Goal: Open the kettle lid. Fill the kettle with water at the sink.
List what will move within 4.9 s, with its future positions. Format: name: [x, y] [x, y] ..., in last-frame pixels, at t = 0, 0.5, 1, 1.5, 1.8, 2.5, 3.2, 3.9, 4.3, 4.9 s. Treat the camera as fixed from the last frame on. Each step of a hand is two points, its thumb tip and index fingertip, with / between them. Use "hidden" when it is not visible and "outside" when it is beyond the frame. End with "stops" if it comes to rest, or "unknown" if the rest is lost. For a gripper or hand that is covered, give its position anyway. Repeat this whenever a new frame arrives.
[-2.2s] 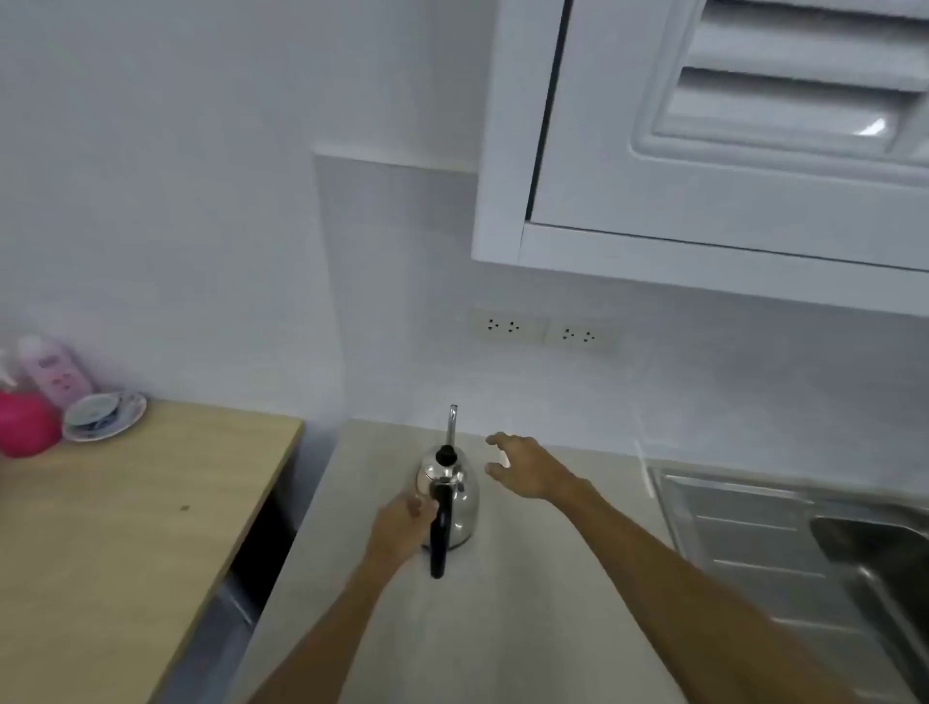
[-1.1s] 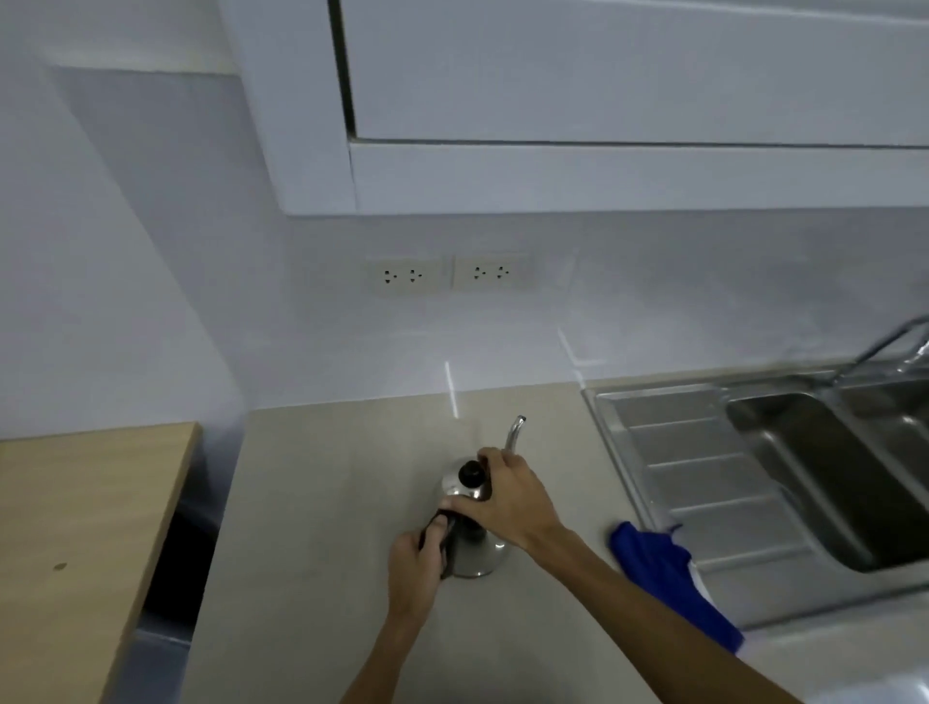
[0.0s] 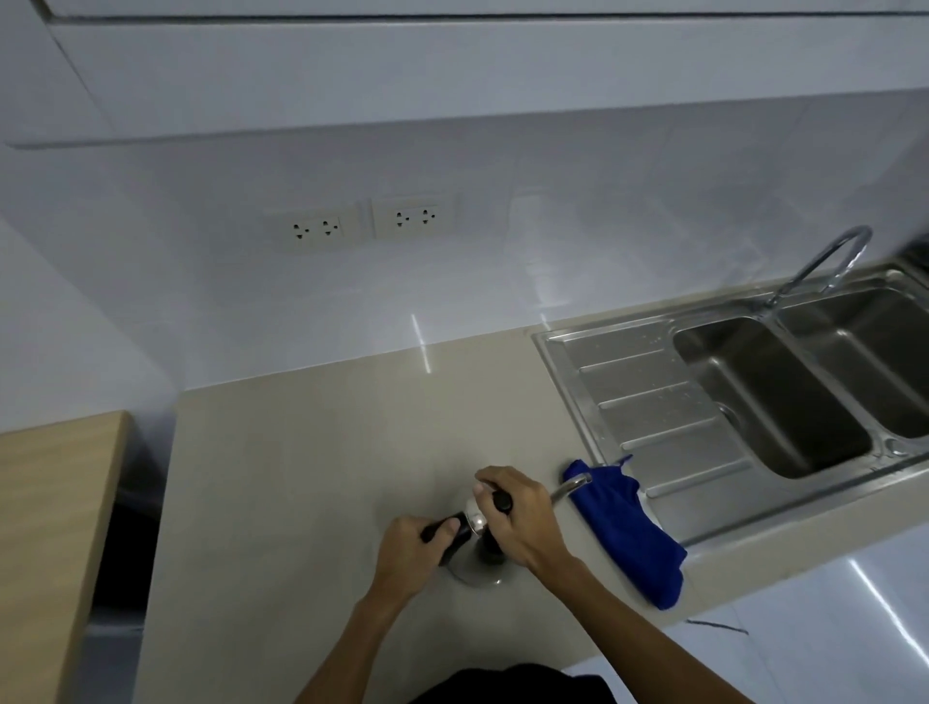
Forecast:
steel gooseneck kettle: [483, 547] [490, 536] [499, 534] [496, 534] [514, 530] [828, 497] [854, 408] [821, 349] [806, 329] [808, 322]
steel kettle lid with black knob: [495, 504] [539, 545] [555, 576] [549, 570] stops
left hand: [455, 520]/[428, 558] [456, 521]/[430, 557] [456, 520]/[434, 553] [453, 521]/[430, 553] [479, 508]/[462, 543] [787, 467]/[814, 506] [858, 405]/[870, 448] [811, 358]/[837, 381] [796, 335]/[820, 358] [787, 327]/[815, 344]
right hand: [477, 483]/[477, 481] [526, 514]/[522, 488] [540, 563]/[547, 534] [557, 527]/[564, 509] [563, 499]/[555, 492] [855, 464]/[845, 460] [852, 370]/[839, 365] [826, 303]/[808, 298] [819, 303]/[796, 280] [799, 292]/[776, 274]

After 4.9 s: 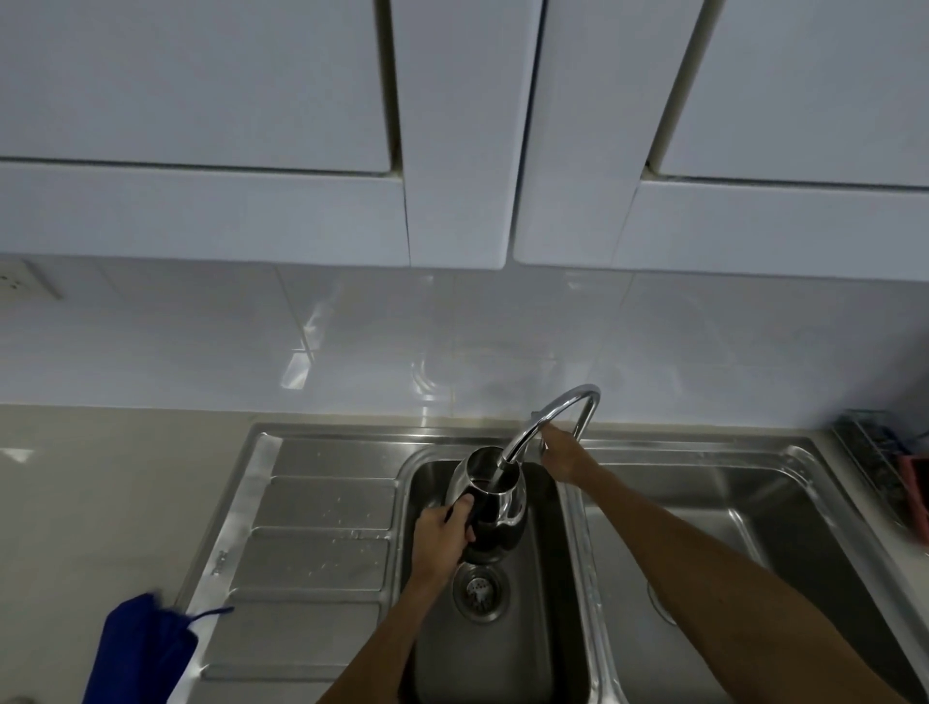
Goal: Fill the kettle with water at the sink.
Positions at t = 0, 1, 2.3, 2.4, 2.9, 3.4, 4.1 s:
steel gooseneck kettle: [489, 498] [484, 510] [481, 519] stops
left hand: [465, 497]/[474, 534] [448, 493]/[450, 529] [447, 477]/[440, 517] stops
right hand: [547, 450]/[535, 420] [536, 458]/[534, 455] [533, 491]/[530, 491] [533, 490]/[530, 488] [532, 491]/[530, 491] stops

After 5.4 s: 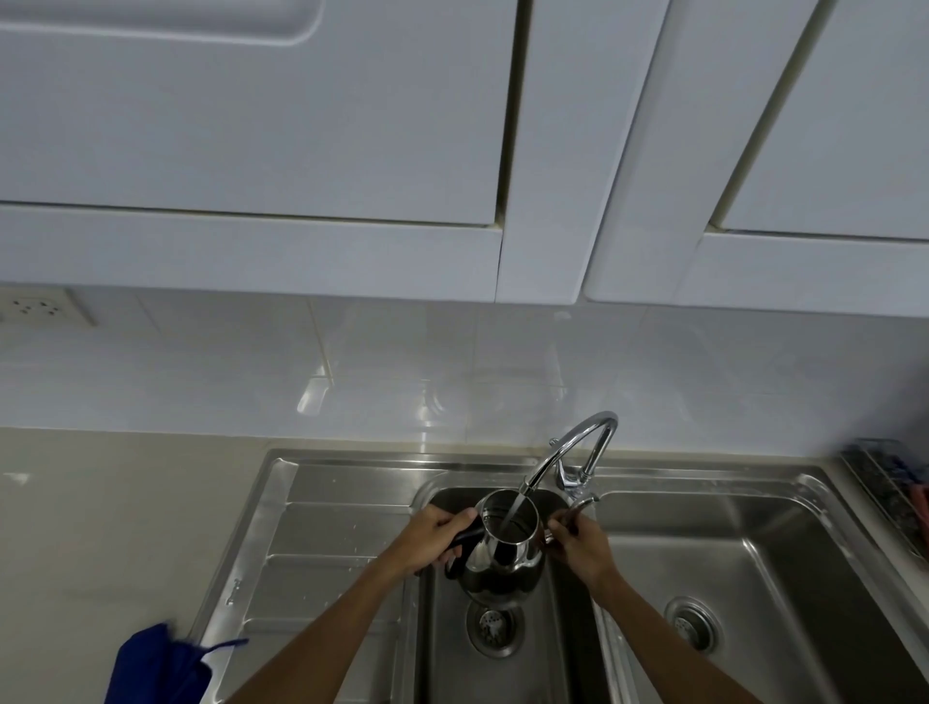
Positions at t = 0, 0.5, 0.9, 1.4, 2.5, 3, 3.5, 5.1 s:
steel gooseneck kettle: [501, 550] [498, 550] [498, 548] [500, 553] [499, 558] [503, 557] [511, 552] [519, 522]
left hand: [472, 509]/[466, 549] [469, 513]/[462, 551] [470, 509]/[464, 548] [472, 512]/[466, 551] [469, 515]/[463, 557] [476, 514]/[470, 553] [486, 531]/[486, 562] [521, 520]/[496, 536]
right hand: [551, 530]/[547, 527] [550, 532]/[547, 528] [548, 527]/[545, 525] [549, 534]/[546, 529] [548, 541]/[543, 536] [551, 539]/[548, 534] [555, 519]/[554, 514] [549, 473]/[555, 470]

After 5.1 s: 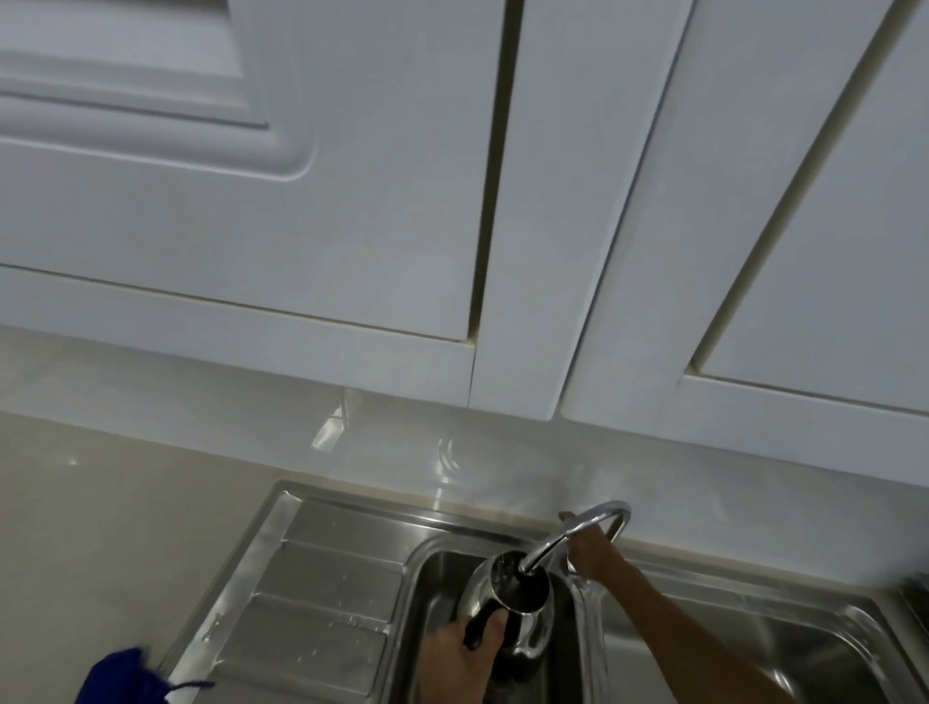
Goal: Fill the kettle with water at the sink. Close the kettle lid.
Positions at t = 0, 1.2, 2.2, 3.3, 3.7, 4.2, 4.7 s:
steel gooseneck kettle: [509, 611] [494, 646] outside outside outside outside outside
left hand: [509, 611]/[484, 621] [480, 629]/[468, 666] outside outside outside outside outside
right hand: [553, 556]/[561, 553] [552, 605]/[553, 589] outside [48, 615]/[51, 606] [19, 587]/[24, 575] [22, 559]/[31, 548] outside/[30, 596]

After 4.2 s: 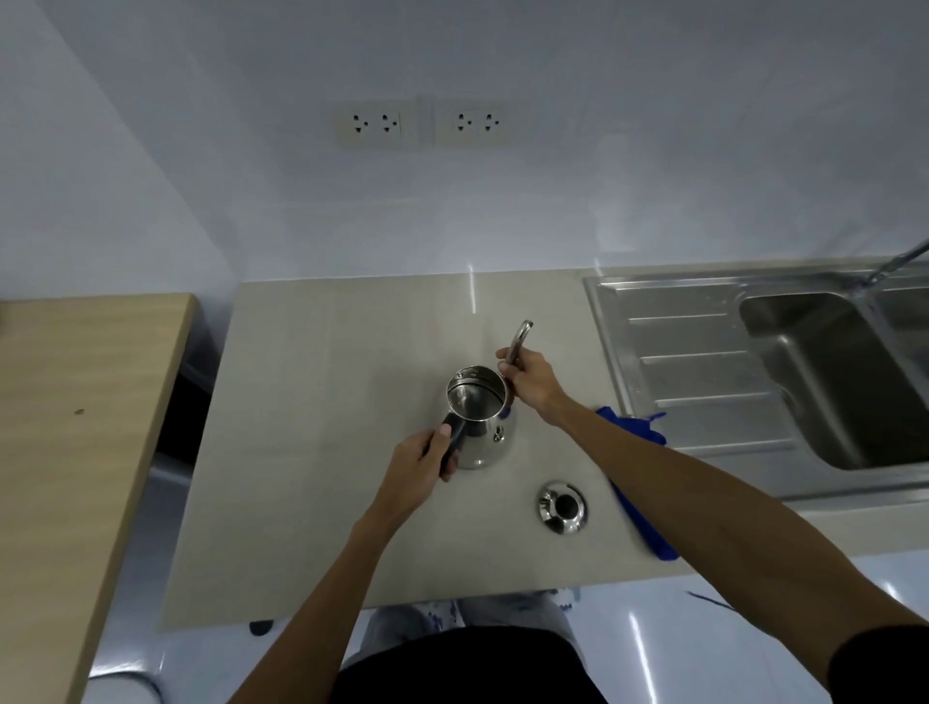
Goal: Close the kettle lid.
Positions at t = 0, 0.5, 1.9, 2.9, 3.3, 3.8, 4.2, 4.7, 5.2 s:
steel kettle lid with black knob: [562, 507] [562, 507] [474, 381] stops
right hand: [505, 368]/[498, 361] [536, 397]/[538, 388] [474, 378]/[477, 352] [473, 385]/[476, 367] [475, 387]/[477, 369] [478, 387]/[479, 365] [477, 386]/[477, 366] [444, 403]/[467, 353] [455, 360]/[455, 362]

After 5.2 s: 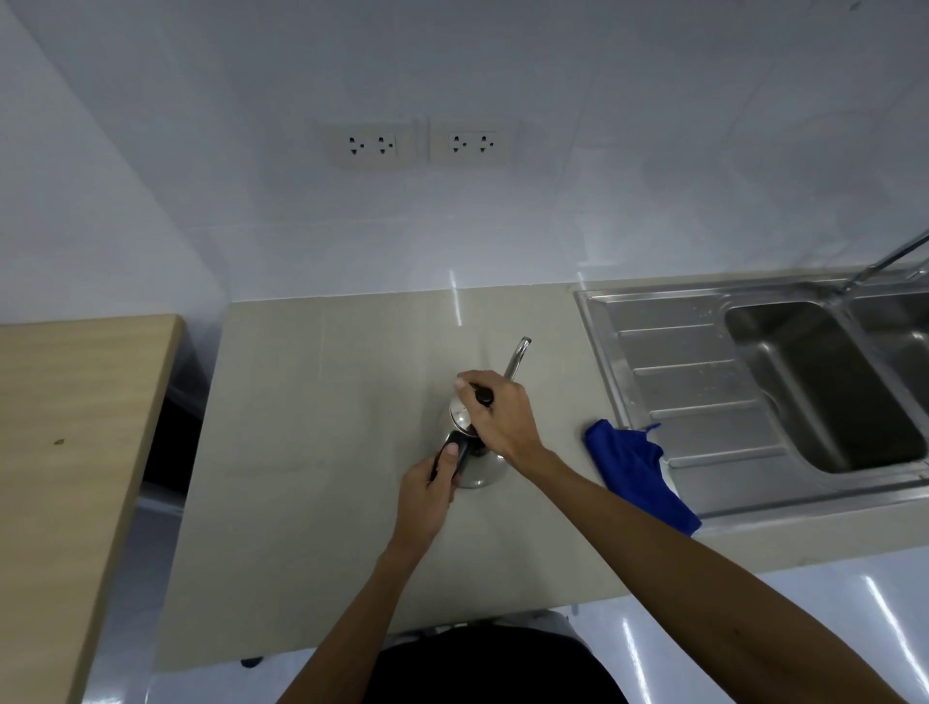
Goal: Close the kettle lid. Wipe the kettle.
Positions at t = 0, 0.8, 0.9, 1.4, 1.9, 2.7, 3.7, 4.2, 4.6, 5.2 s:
steel gooseneck kettle: [478, 450] [478, 450] [478, 451] [476, 449] [475, 446] [497, 448] [524, 449] [521, 439] [524, 434] [511, 436]
steel kettle lid with black knob: [476, 404] [475, 406] [475, 407] [477, 407] [476, 408] [491, 416] stops
blue cloth: [637, 472] [637, 472] [637, 472] [637, 472] [637, 472] [642, 487] [556, 450] [549, 442] [550, 438] [546, 453]
left hand: [449, 446]/[454, 487] [450, 446]/[456, 484] [451, 445]/[455, 482] [453, 444]/[452, 485] [452, 443]/[455, 482] [485, 467]/[500, 511] [521, 403]/[511, 387] [506, 397]/[507, 388] [506, 399]/[511, 369] [499, 402]/[497, 380]
right hand: [459, 380]/[457, 382] [457, 386]/[454, 385] [460, 386]/[456, 387] [458, 388]/[452, 366] [454, 393]/[450, 364] [611, 478]/[624, 444] [544, 418]/[538, 400] [526, 408]/[507, 397] [535, 404]/[516, 395] [542, 442]/[539, 427]

